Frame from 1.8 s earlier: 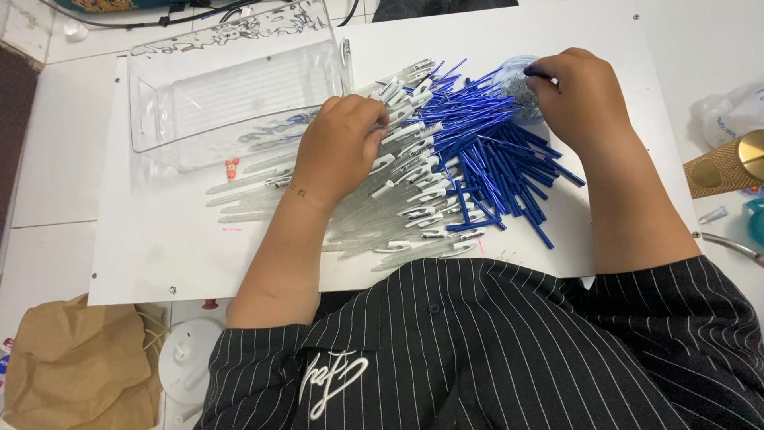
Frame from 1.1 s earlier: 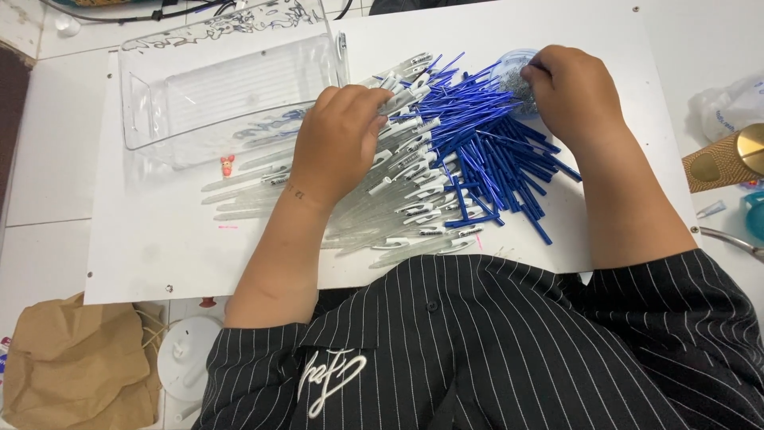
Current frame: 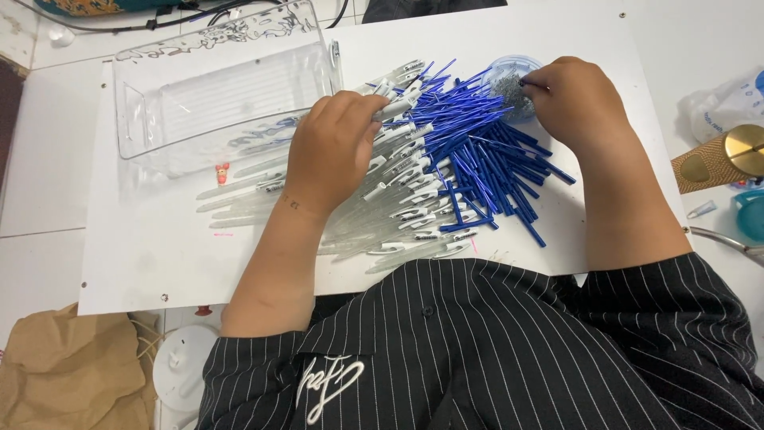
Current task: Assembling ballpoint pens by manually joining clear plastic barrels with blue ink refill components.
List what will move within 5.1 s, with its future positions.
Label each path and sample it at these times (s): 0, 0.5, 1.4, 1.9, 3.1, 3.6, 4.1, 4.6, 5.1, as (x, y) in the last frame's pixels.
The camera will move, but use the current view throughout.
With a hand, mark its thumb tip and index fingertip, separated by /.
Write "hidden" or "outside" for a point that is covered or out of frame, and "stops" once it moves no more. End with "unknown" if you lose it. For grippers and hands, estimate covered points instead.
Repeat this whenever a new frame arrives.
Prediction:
clear pen barrel with white clip: (392, 110) (404, 113) (428, 141) (364, 93) (398, 109) (418, 127) (417, 124) (420, 126) (415, 123)
thin blue ink refill: hidden hidden hidden hidden (528, 79) (517, 83) (458, 115) hidden hidden
left hand: (374, 124)/(386, 103) (375, 133)/(400, 102) (399, 143)/(425, 128) (350, 107)/(362, 86) (379, 128)/(395, 100) (399, 138)/(412, 114) (392, 132)/(412, 114) stops
right hand: (535, 87)/(530, 80) (489, 104)/(478, 73) (456, 134)/(449, 118) (471, 186)/(487, 172) (531, 74)/(534, 69) (543, 66)/(543, 65) (480, 126)/(473, 105) (457, 149)/(445, 138) (481, 111)/(474, 92)

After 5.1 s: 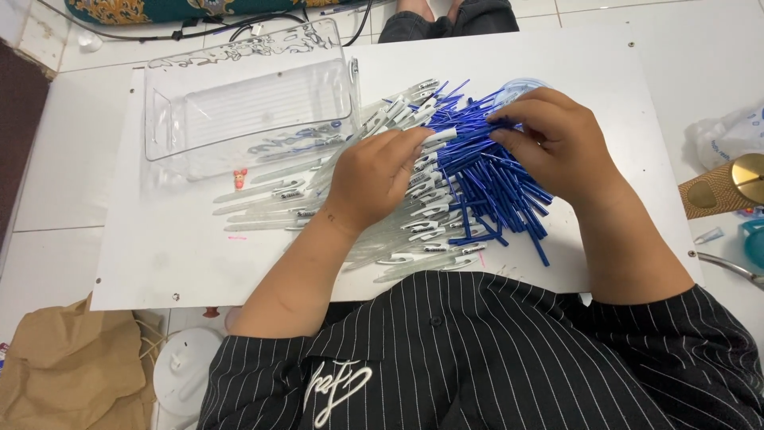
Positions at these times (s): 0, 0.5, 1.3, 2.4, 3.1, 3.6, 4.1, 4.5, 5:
clear pen barrel with white clip: (434, 140) (434, 138) (435, 149) (435, 147) (434, 146) (438, 152) (439, 147) (368, 99) hidden
dark blue plastic tube: (492, 127) (485, 127) (473, 141) (469, 142) (470, 139) (471, 149) (471, 142) hidden hidden
left hand: (412, 145)/(432, 132) (415, 145)/(427, 137) (419, 161)/(421, 147) (420, 158)/(422, 141) (421, 157)/(423, 141) (422, 162)/(427, 148) (423, 159)/(427, 145) (353, 103)/(359, 88) (326, 118)/(337, 117)
right hand: (496, 131)/(492, 113) (503, 123)/(501, 108) (483, 143)/(479, 135) (481, 135)/(476, 132) (483, 135)/(477, 129) (476, 150)/(471, 146) (474, 142)/(463, 140) (533, 93)/(518, 88) (555, 85)/(549, 83)

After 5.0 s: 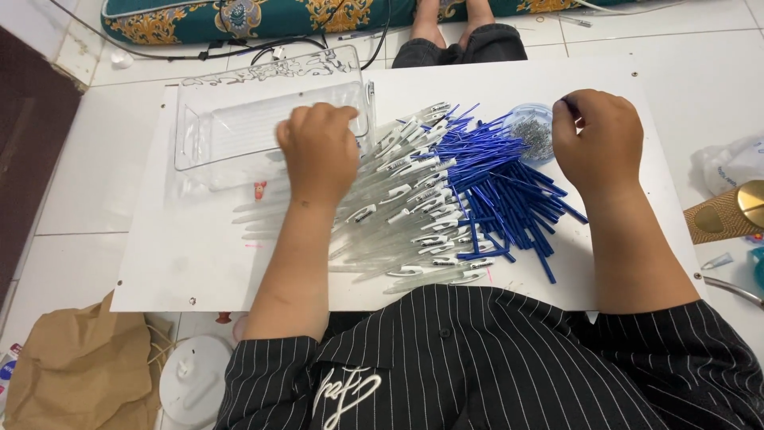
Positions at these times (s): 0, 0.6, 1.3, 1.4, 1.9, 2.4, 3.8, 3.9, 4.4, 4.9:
clear pen barrel with white clip: hidden (430, 165) (434, 167) (434, 164) (434, 160) (438, 161) (451, 175) (451, 175) (442, 160) (428, 150)
left hand: (343, 133)/(353, 133) (425, 173)/(423, 162) (422, 171)/(425, 163) (423, 170)/(424, 164) (427, 165)/(426, 153) (430, 166)/(430, 159) (437, 173)/(447, 170) (435, 175)/(445, 169) (425, 160)/(433, 154) (429, 162)/(428, 144)
right hand: (560, 110)/(555, 108) (557, 139)/(563, 128) (559, 136)/(562, 120) (558, 135)/(561, 120) (552, 117)/(550, 115) (548, 138)/(540, 123) (479, 176)/(471, 169) (476, 177)/(470, 169) (516, 139)/(495, 124) (526, 146)/(527, 135)

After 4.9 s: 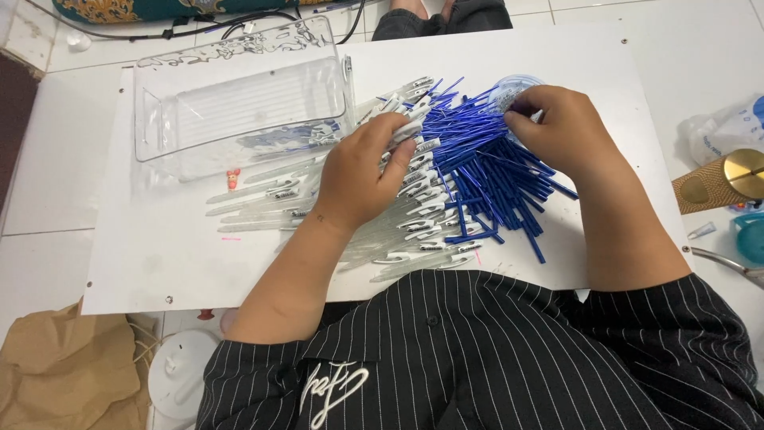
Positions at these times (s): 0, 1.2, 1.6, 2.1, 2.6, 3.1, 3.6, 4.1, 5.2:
clear pen barrel with white clip: (407, 129) (425, 135) (431, 141) (429, 140) (434, 146) (438, 151) (434, 147) (430, 145) (444, 153)
left hand: (409, 142)/(407, 122) (411, 147)/(422, 128) (416, 151)/(429, 132) (416, 150)/(427, 125) (422, 155)/(432, 136) (423, 158)/(437, 140) (429, 168)/(459, 145) (420, 158)/(429, 117) (422, 169)/(442, 117)
right hand: (512, 120)/(513, 108) (482, 174)/(478, 157) (460, 184)/(461, 169) (484, 122)/(474, 118) (466, 141)/(456, 131) (465, 145)/(465, 140) (469, 137)/(455, 116) (486, 143)/(474, 115) (471, 137)/(466, 149)

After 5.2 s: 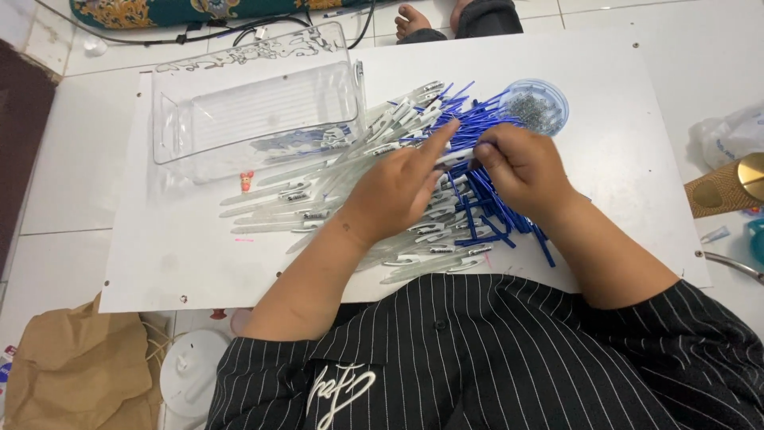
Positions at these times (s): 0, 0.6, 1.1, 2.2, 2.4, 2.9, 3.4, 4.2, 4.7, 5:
clear pen barrel with white clip: (454, 158) (456, 146) (462, 151) (461, 149) (461, 145) (461, 146) (324, 81) (262, 109) stops
dark blue plastic tube: (476, 152) (490, 138) hidden (498, 144) (496, 139) (496, 140) hidden hidden hidden hidden
left hand: (431, 173)/(451, 123) (430, 163)/(431, 152) (435, 165)/(438, 158) (434, 163)/(435, 153) (433, 160)/(436, 151) (436, 162)/(435, 156) (295, 98)/(310, 80) (404, 152)/(398, 142) (372, 160)/(374, 159) (389, 169)/(386, 156)
right hand: (480, 142)/(475, 154) (490, 134)/(486, 146) (497, 128)/(493, 166) (504, 136)/(488, 133) (507, 127)/(497, 137) (505, 125)/(500, 147) (549, 90)/(538, 74) (548, 95)/(547, 95) (541, 115)/(542, 106) (542, 115)/(544, 108)

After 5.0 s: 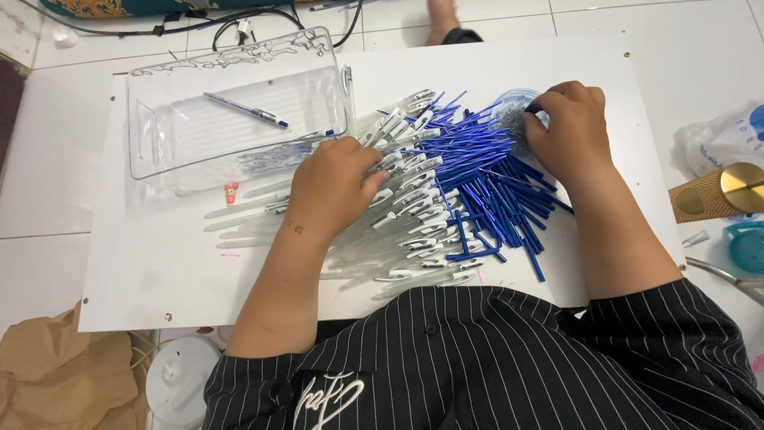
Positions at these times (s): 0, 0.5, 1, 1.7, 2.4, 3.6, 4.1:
clear pen barrel with white clip: (387, 160) (396, 127) (394, 143) (401, 142) (420, 127) (439, 124) (441, 124)
left hand: (380, 175)/(377, 161) (386, 149)/(386, 137) (394, 151)/(385, 138) (397, 138)/(393, 134) (407, 124)/(408, 123) (430, 130)/(434, 116) (428, 133)/(432, 114)
right hand: (533, 119)/(535, 111) (544, 96)/(543, 93) (559, 104)/(558, 94) (544, 132)/(545, 122) (508, 86)/(504, 84) (467, 129)/(461, 120) (462, 133)/(465, 117)

